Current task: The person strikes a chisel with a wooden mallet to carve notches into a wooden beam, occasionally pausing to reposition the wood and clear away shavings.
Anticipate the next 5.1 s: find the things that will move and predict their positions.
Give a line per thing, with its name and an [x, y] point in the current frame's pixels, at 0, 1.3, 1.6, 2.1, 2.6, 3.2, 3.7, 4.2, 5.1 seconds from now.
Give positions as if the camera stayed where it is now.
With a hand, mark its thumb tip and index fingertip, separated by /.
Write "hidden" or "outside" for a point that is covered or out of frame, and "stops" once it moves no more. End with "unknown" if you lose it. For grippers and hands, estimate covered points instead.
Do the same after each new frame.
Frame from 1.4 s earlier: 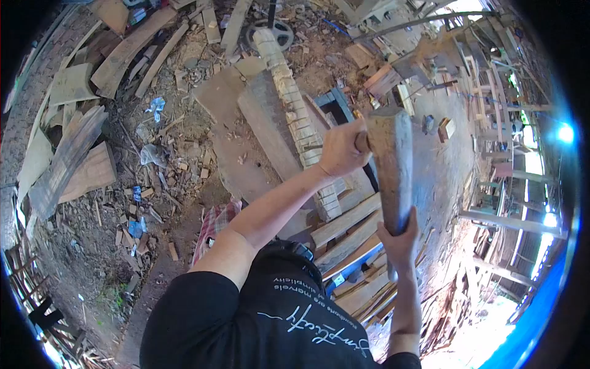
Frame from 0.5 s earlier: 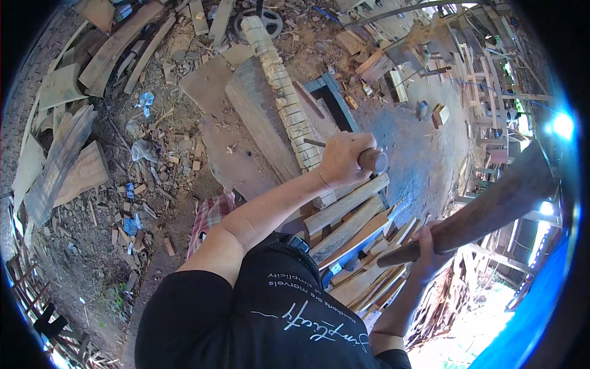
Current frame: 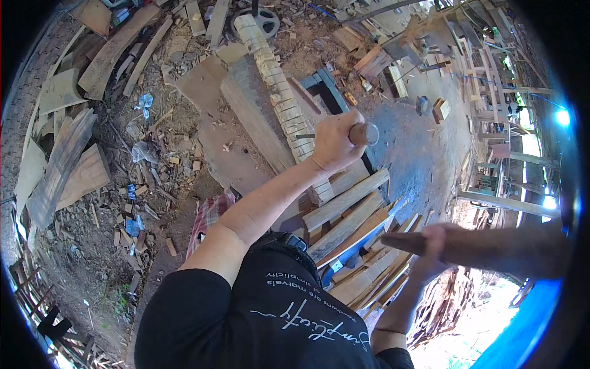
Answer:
wooden-handled chisel: [357, 134] [358, 133] [326, 137] [373, 173] [366, 150] [361, 144] [367, 159] [372, 176] [366, 162]
club-shaped wooden mallet: [479, 249] [478, 230] [370, 186] [433, 208] [475, 268] [389, 183] [393, 198] [413, 213] [397, 188]
left hand: [367, 132]/[359, 129] [364, 128]/[358, 125] [334, 134]/[328, 132] [379, 166]/[376, 159] [377, 145]/[368, 140] [370, 148]/[366, 140] [370, 152]/[367, 146] [376, 168]/[372, 162] [376, 149]/[368, 145]
right hand: [441, 229]/[451, 223] [437, 221]/[448, 215] [358, 224]/[376, 205] [389, 237]/[413, 222] [425, 242]/[435, 240] [369, 227]/[388, 212] [368, 232]/[386, 216] [375, 249]/[400, 233] [372, 234]/[397, 218]

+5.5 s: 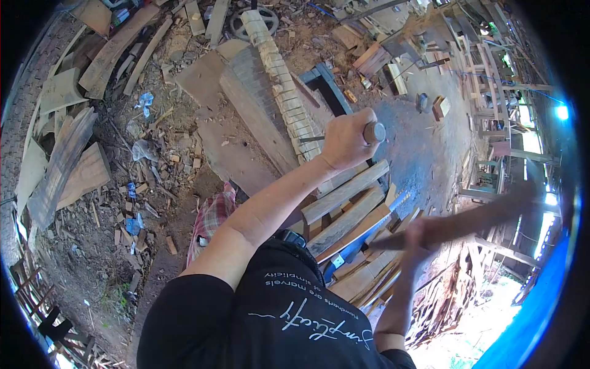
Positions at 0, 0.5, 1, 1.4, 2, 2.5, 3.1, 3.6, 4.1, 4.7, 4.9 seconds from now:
wooden-handled chisel: [368, 133] [378, 134] [368, 140] [278, 87] [278, 87] [335, 37] [312, 40] [294, 40] [291, 42] [288, 38] [284, 39]
club-shaped wooden mallet: [461, 224] [431, 191] [450, 219] [390, 218] [348, 232] [361, 223] [357, 209] [360, 177] [378, 95] [429, 16] [319, 57]
notched wooden beam: [289, 100] [289, 100] [289, 100] [294, 99] [270, 94] stops
left hand: [378, 134]/[370, 127] [379, 135]/[373, 128] [377, 145]/[368, 142] [314, 132]/[325, 117] [277, 124]/[291, 104] [339, 41]/[319, 41] [320, 35]/[303, 40] [306, 38]/[291, 47] [304, 43]/[290, 51] [298, 44]/[289, 47] [299, 41]/[288, 48]
right hand: [414, 223]/[427, 219] [394, 217]/[409, 211] [403, 229]/[424, 211] [364, 242]/[380, 229] [335, 251]/[349, 238] [345, 245]/[359, 231] [344, 235]/[358, 219] [350, 209]/[361, 192] [366, 148]/[390, 122] [402, 55]/[447, 40] [330, 113]/[353, 90]

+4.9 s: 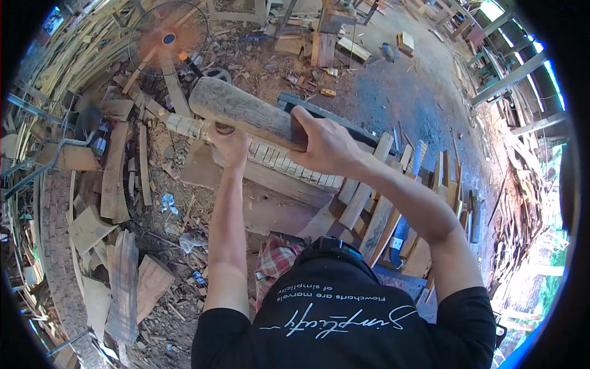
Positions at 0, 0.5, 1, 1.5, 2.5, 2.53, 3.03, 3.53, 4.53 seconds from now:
wooden-handled chisel: [224, 128] [228, 129] [215, 133] [202, 138] [269, 138] [270, 139] [261, 145] [245, 137] [253, 134]
club-shaped wooden mallet: [258, 117] [256, 116] [267, 138] [334, 105] [341, 115] [342, 116] [347, 114] [314, 131] [330, 118]
left hand: [239, 111]/[236, 122] [243, 107]/[240, 118] [254, 138]/[247, 143] [213, 116]/[210, 128] [289, 119]/[281, 129] [290, 120]/[282, 129] [289, 127]/[278, 130] [278, 117]/[268, 120] [282, 116]/[272, 119]
right hand: [294, 152]/[299, 122] [288, 153]/[295, 121] [301, 166]/[300, 136] [336, 154]/[342, 121] [337, 158]/[344, 131] [338, 157]/[345, 130] [343, 154]/[352, 129] [320, 163]/[334, 138] [332, 152]/[347, 123]

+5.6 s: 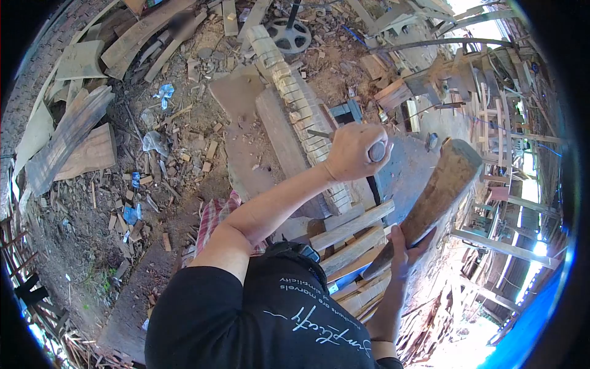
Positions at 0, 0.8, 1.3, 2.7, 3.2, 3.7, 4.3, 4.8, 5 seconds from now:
wooden-handled chisel: [372, 151] [363, 121] [361, 117] [370, 154] [368, 143] [368, 137] [371, 141] [370, 137] [366, 132]
club-shaped wooden mallet: [431, 203] [480, 220] [479, 218] [446, 210] [472, 232] [481, 237] [477, 235] [482, 241] [395, 177]
left hand: [388, 146]/[378, 147] [375, 119]/[365, 117] [372, 116]/[363, 111] [383, 146]/[373, 147] [382, 136]/[370, 137] [382, 131]/[370, 131] [379, 140]/[373, 133] [378, 135]/[372, 130] [376, 134]/[369, 129]
right hand: [397, 229]/[430, 217] [451, 196]/[459, 187] [451, 199]/[452, 194] [414, 222]/[445, 211] [431, 232]/[467, 218] [451, 231]/[467, 223] [442, 220]/[450, 216] [441, 217]/[451, 211] [376, 202]/[410, 184]

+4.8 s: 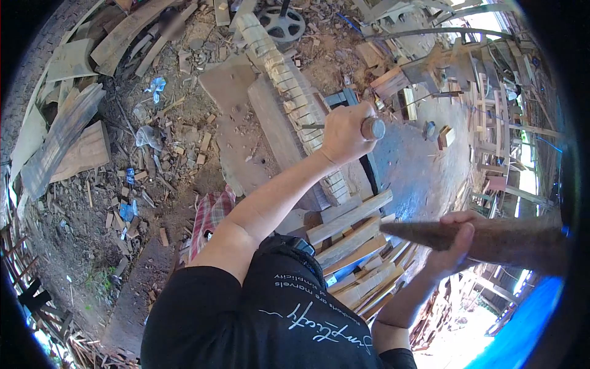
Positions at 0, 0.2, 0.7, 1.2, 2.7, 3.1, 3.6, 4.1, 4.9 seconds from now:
wooden-handled chisel: [367, 128] [363, 123] [358, 121] [355, 119] [363, 122] [358, 124] [358, 125] [355, 127] [361, 132]
club-shaped wooden mallet: [484, 240] [394, 170] [395, 167] [402, 166] [457, 178] [414, 165] [416, 167] [414, 177] [386, 171]
left hand: [375, 125]/[369, 121] [373, 124]/[366, 120] [372, 118]/[362, 113] [366, 113]/[357, 110] [368, 119]/[361, 114] [367, 120]/[359, 116] [367, 124]/[358, 119] [364, 128]/[357, 122] [363, 133]/[360, 127]
right hand: [442, 213]/[452, 207] [374, 196]/[409, 177] [380, 196]/[410, 185] [385, 198]/[419, 181] [416, 210]/[450, 189] [393, 196]/[426, 178] [388, 200]/[424, 180] [381, 199]/[405, 184] [369, 199]/[397, 179]

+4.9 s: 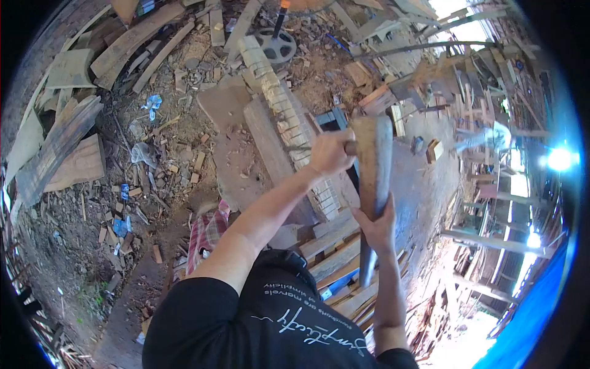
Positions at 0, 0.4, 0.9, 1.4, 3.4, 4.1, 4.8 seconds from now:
wooden-handled chisel: [349, 148] [369, 164] [357, 157] [358, 145] [347, 161] [358, 179] [354, 164]
club-shaped wooden mallet: [373, 183] [451, 207] [433, 212] [461, 241] [376, 189] [443, 217] [460, 234]
left hand: [352, 149]/[348, 144] [373, 164]/[369, 157] [368, 153]/[358, 151] [365, 149]/[360, 142] [354, 166]/[349, 162] [364, 180]/[361, 173] [362, 164]/[357, 158]
right hand: [359, 209]/[385, 189] [421, 222]/[438, 206] [398, 233]/[425, 215] [411, 236]/[438, 223] [360, 222]/[386, 195] [409, 230]/[429, 212] [424, 243]/[437, 233]

